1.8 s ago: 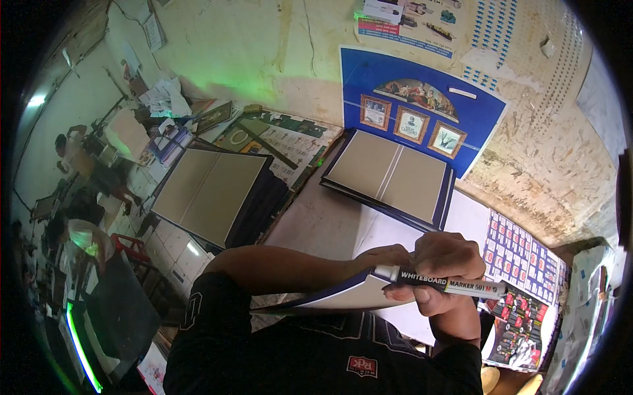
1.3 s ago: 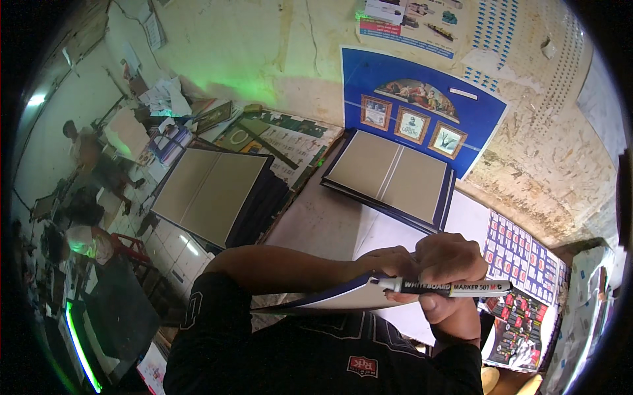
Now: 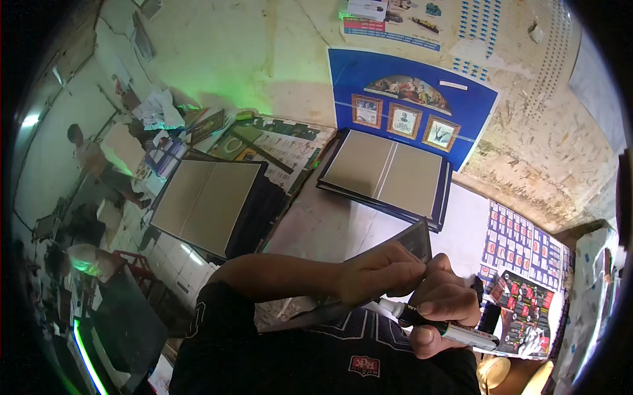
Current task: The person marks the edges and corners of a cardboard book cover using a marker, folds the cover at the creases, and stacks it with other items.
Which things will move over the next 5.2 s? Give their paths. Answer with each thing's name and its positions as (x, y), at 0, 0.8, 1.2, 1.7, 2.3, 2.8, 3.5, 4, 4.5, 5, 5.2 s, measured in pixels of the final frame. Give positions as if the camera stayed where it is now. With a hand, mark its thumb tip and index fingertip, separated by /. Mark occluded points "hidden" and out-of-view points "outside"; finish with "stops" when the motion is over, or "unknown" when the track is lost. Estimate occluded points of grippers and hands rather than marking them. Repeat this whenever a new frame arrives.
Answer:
whiteboard marker: (437, 325) (431, 322) (449, 295) (442, 301) (445, 297) (442, 298) (429, 336) (436, 325) (434, 326) (436, 321) (446, 319)
left hand: (416, 268)/(394, 294) (413, 264)/(392, 293) (414, 262)/(402, 292) (396, 270)/(400, 284) (404, 265)/(408, 284) (408, 266)/(405, 286) (418, 260)/(388, 288) (413, 262)/(387, 289) (411, 260)/(389, 287) stops
right hand: (402, 333)/(426, 309) (401, 327)/(425, 307) (424, 307)/(434, 281) (404, 311)/(420, 287) (410, 309)/(425, 284) (406, 308)/(421, 285) (395, 335)/(415, 319) (397, 327)/(421, 310) (395, 330)/(418, 310) (399, 327)/(423, 305) (408, 330)/(434, 306)

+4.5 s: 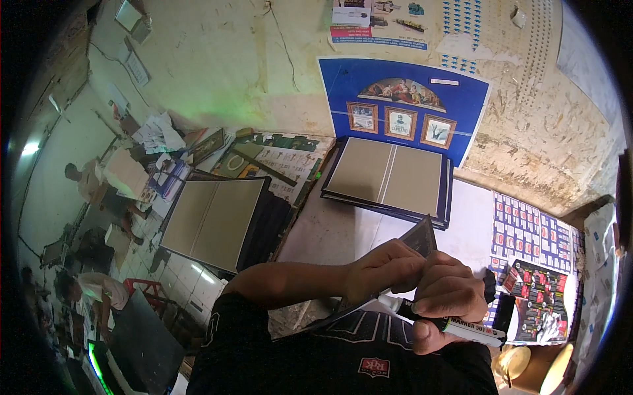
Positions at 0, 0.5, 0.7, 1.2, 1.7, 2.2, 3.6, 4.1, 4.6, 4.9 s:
whiteboard marker: (442, 320) (444, 315) (453, 312) (424, 314) (451, 278) (430, 271) (427, 257) (429, 257) (434, 256) (435, 258)
navy book cover with tan lining: (354, 306) (353, 306) (356, 306) (358, 299) (354, 297) (347, 298) stops
left hand: (416, 259)/(397, 288) (416, 257)/(397, 288) (417, 256)/(397, 286) (419, 250)/(401, 279) (398, 271)/(414, 266) (386, 265)/(404, 253) (402, 261)/(420, 259) (404, 261)/(421, 262) (405, 259)/(421, 262) (398, 263)/(414, 265)
right hand: (405, 327)/(425, 306) (408, 325)/(430, 301) (418, 326)/(440, 301) (384, 306)/(386, 323) (431, 298)/(444, 263) (402, 283)/(410, 267) (401, 273)/(406, 253) (403, 275)/(408, 253) (410, 272)/(415, 252) (408, 276)/(413, 255)

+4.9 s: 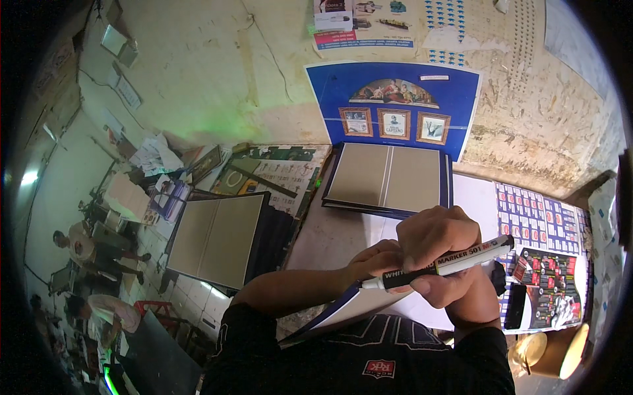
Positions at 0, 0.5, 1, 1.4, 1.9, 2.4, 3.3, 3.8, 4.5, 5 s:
whiteboard marker: (437, 267) (451, 269) (452, 272) (452, 271) (454, 273) (454, 267) (438, 287) (439, 284) (437, 284) (444, 251)
left hand: (403, 270)/(419, 270) (404, 270)/(404, 286) (417, 270)/(422, 289) (419, 269)/(425, 288) (417, 267)/(419, 288) (417, 269)/(424, 286) (393, 273)/(415, 267) (393, 272)/(415, 264) (396, 272)/(413, 263) (408, 250)/(406, 281)
right hand: (411, 286)/(415, 265) (428, 309)/(432, 269) (419, 296)/(428, 271) (428, 299)/(430, 268) (423, 297)/(430, 271) (432, 297)/(436, 267) (404, 305)/(413, 282) (406, 300)/(414, 279) (404, 302)/(413, 276) (434, 291)/(441, 245)

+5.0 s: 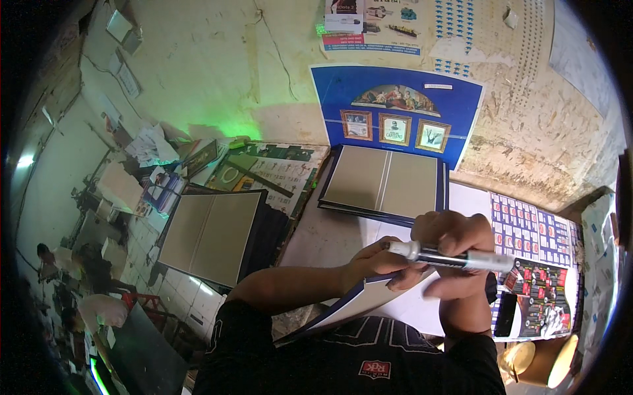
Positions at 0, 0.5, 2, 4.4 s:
whiteboard marker: (450, 258) (450, 243) (443, 317) (377, 255)
navy book cover with tan lining: (356, 304) (356, 305) (362, 300) (371, 190)
left hand: (410, 256)/(405, 286) (409, 257)/(422, 267) (415, 243)/(411, 275) (288, 120)/(289, 123)
right hand: (439, 297)/(448, 252) (386, 278)/(412, 265) (393, 328)/(421, 294) (372, 261)/(380, 242)

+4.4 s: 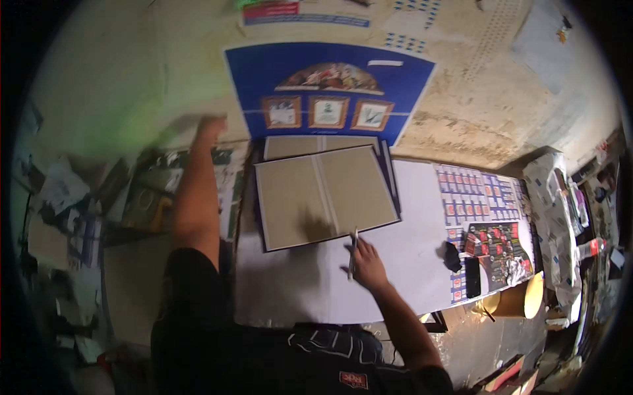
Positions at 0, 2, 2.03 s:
whiteboard marker: (353, 257) (447, 289) (449, 292)
navy book cover with tan lining: (139, 286) (374, 298) (378, 298)
left hand: (230, 111)/(231, 114) (343, 331)/(344, 331) (350, 333)/(349, 331)
right hand: (348, 264)/(354, 243) (440, 286)/(436, 282) (443, 288)/(439, 284)

